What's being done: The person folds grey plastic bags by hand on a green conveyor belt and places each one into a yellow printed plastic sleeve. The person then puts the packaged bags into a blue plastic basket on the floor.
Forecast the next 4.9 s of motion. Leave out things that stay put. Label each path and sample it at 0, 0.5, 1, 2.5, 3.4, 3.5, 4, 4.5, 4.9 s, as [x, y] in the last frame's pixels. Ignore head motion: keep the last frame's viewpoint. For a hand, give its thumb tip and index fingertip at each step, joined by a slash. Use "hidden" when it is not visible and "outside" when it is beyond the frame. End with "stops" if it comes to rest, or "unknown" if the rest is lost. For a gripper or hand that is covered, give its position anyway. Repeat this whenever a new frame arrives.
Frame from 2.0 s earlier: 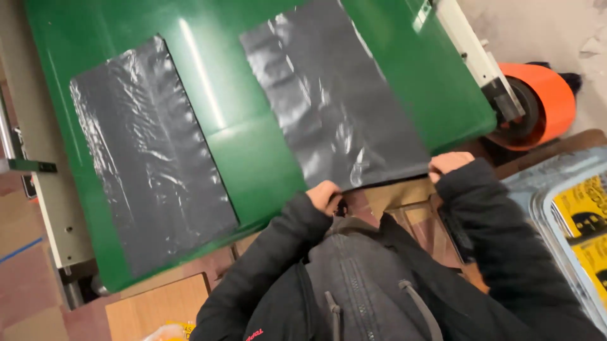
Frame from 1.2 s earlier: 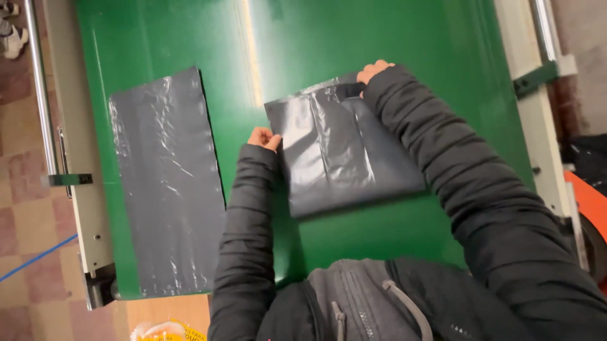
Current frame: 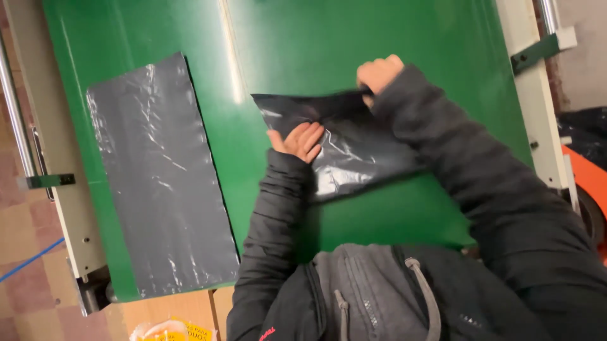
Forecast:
grey plastic bag: [346, 142] [340, 157] [348, 159] [390, 148] stops
grey plastic bag: [161, 178] [161, 178] [161, 178] [194, 236] [212, 179] [210, 177] [191, 197] [204, 194] [238, 188]
left hand: [282, 131]/[310, 122] [309, 195]/[282, 169] [316, 207]/[312, 198] [223, 276]/[210, 267] [152, 169]/[146, 165] [147, 168]/[140, 164] [170, 190]/[191, 175] [213, 232]/[206, 224] [219, 184]/[238, 200]
right hand: [367, 103]/[366, 93] [388, 163]/[386, 147] [337, 205]/[330, 175] [277, 257]/[262, 249] [220, 121]/[217, 103] [221, 120]/[213, 94] [240, 159]/[229, 157] [263, 198]/[248, 184] [284, 214]/[272, 206]

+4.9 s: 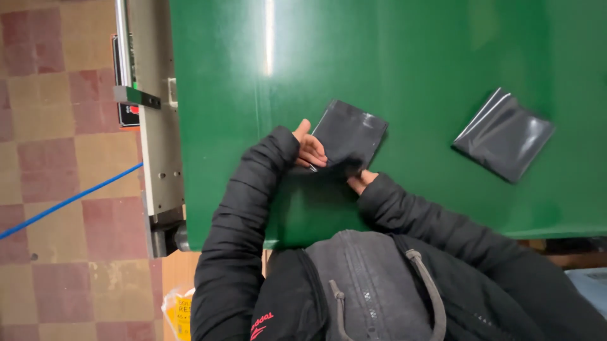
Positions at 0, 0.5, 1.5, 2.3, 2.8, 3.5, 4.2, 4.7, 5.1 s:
grey plastic bag: [347, 138] [344, 182] [383, 155] [366, 198] [359, 185] [335, 199] [335, 199] [323, 200] [327, 202]
yellow printed plastic sleeve: [180, 317] [180, 317] [183, 280] [294, 146] [303, 142] [308, 145] [299, 147] [298, 154] [301, 154]
left hand: [315, 130]/[323, 153] [330, 164]/[325, 161] [205, 279]/[203, 279] [320, 180]/[313, 170] [321, 166]/[317, 165] [336, 171]/[334, 163] [332, 171]/[335, 164] [291, 203]/[279, 194] [303, 197]/[290, 190]
right hand: [351, 184]/[340, 173] [379, 174]/[385, 152] [404, 151]/[412, 144] [391, 189]/[380, 175] [383, 183]/[376, 171] [344, 190]/[347, 178] [336, 176]/[338, 172] [345, 166]/[337, 164] [348, 179]/[348, 166]

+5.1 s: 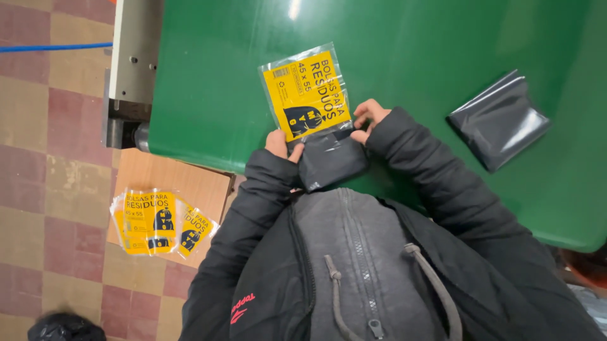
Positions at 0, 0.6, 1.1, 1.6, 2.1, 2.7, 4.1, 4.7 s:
grey plastic bag: [499, 120] [499, 120] [499, 120] [499, 120] [499, 120] [499, 120] [412, 148] [388, 162]
grey plastic bag: [331, 154] [328, 150] [325, 166] [331, 183] [214, 201] hidden hidden hidden
yellow printed plastic sleeve: [305, 93] [303, 91] [310, 131] [320, 169] [205, 194] [247, 155] stops
yellow printed plastic sleeve: [149, 222] [149, 222] [149, 222] [149, 222] [149, 222] [147, 215] [336, 88] [359, 86]
left hand: [299, 144]/[286, 134] [301, 141]/[294, 128] [300, 184]/[300, 180] [278, 200]/[271, 192] [158, 230]/[151, 229] [175, 209]/[174, 204] [357, 117]/[349, 111] [376, 130]/[374, 114]
right hand: [353, 131]/[355, 116] [347, 122]/[347, 118] [350, 164]/[349, 156] [387, 155]/[381, 154] [259, 165]/[261, 157] [442, 143]/[449, 144] [428, 154]/[427, 132] [388, 164]/[396, 135]

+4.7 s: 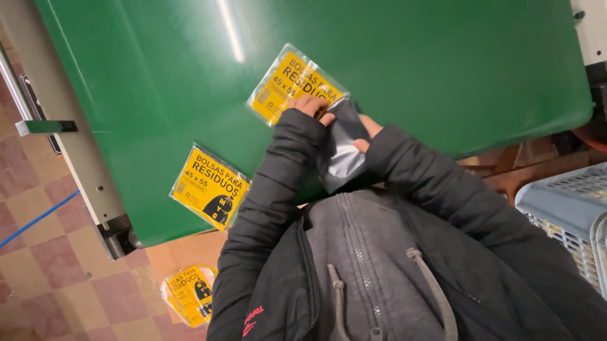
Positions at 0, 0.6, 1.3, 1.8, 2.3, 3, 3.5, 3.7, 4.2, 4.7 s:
grey plastic bag: [342, 144] [329, 152] [323, 168] [314, 188] [180, 210] hidden hidden hidden hidden hidden
yellow printed plastic sleeve: [210, 187] [210, 187] [210, 187] [210, 187] [210, 187] [205, 165] [220, 174] [206, 176] [361, 226] [385, 175]
yellow printed plastic sleeve: [296, 90] [280, 101] [289, 122] [320, 167] [198, 188] [216, 155] [232, 164] [211, 164] [349, 202] [383, 170]
left hand: [331, 118]/[324, 106] [320, 135]/[320, 127] [290, 167]/[290, 169] [313, 212]/[309, 209] [201, 210]/[200, 206] [245, 165]/[209, 143] [235, 160]/[210, 143] [243, 163]/[239, 127] [309, 187]/[313, 163] [228, 200]/[228, 194]
right hand: [357, 143]/[350, 113] [334, 135]/[337, 117] [342, 137]/[345, 134] [369, 180]/[367, 180] [232, 169]/[238, 164] [267, 147]/[271, 144] [252, 170]/[244, 167] [232, 209]/[221, 204] [386, 213]/[394, 186] [398, 178]/[401, 182]

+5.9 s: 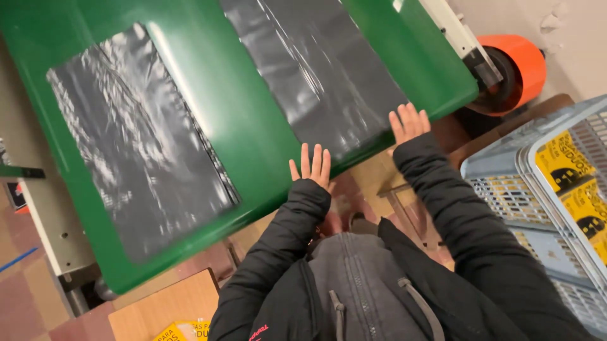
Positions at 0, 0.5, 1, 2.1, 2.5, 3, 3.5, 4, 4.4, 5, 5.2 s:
grey plastic bag: [318, 66] [346, 84] [316, 90] [328, 91] [323, 111] [333, 87] [322, 95] [342, 109] [356, 96] stops
grey plastic bag: [140, 142] [140, 142] [140, 142] [140, 142] [140, 142] [140, 142] [140, 142] [140, 142] [140, 142] [165, 149] [175, 136]
left hand: [331, 182]/[323, 152] [302, 112]/[299, 113] [242, 89]/[238, 91] [336, 124]/[333, 102] [265, 104]/[296, 94] [318, 110]/[304, 83] [318, 161]/[307, 155] [315, 107]/[305, 111] [280, 195]/[247, 173] [202, 216]/[197, 211] [177, 176]/[180, 174]
right hand: [386, 151]/[389, 117] [413, 65]/[416, 55] [343, 21]/[347, 5] [354, 40]/[354, 8] [370, 75]/[366, 70] [331, 103]/[332, 73] [324, 157]/[311, 127] [364, 128]/[358, 120] [325, 170]/[318, 150] [292, 173]/[289, 168] [274, 125]/[273, 116]

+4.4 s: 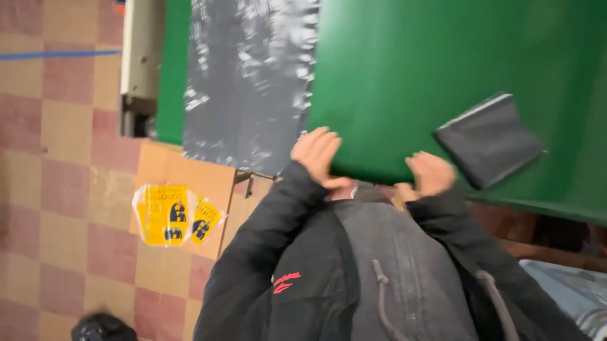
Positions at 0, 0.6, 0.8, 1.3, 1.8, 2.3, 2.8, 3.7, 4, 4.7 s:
grey plastic bag: [251, 76] [315, 67] [322, 61] [317, 28] [321, 8] [322, 14] [334, 40] [339, 80] [380, 78] [374, 108]
yellow printed plastic sleeve: [164, 215] [164, 215] [164, 215] [164, 215] [164, 215] [164, 215] [164, 215] [164, 215] [175, 173] [249, 70]
left hand: [351, 175]/[336, 136] [260, 147]/[259, 141] [261, 97]/[263, 97] [258, 27]/[248, 27] [294, 23]/[316, 27] [272, 72]/[254, 39] [308, 102]/[308, 109] [342, 89]/[339, 86] [222, 163]/[215, 167] [275, 95]/[273, 93]
right hand: [403, 180]/[415, 158] [365, 162]/[365, 156] [387, 110]/[390, 101] outside outside [378, 67]/[373, 55] [321, 122]/[314, 113] [394, 74]/[403, 60] [412, 73]/[417, 63] [415, 114]/[412, 104]

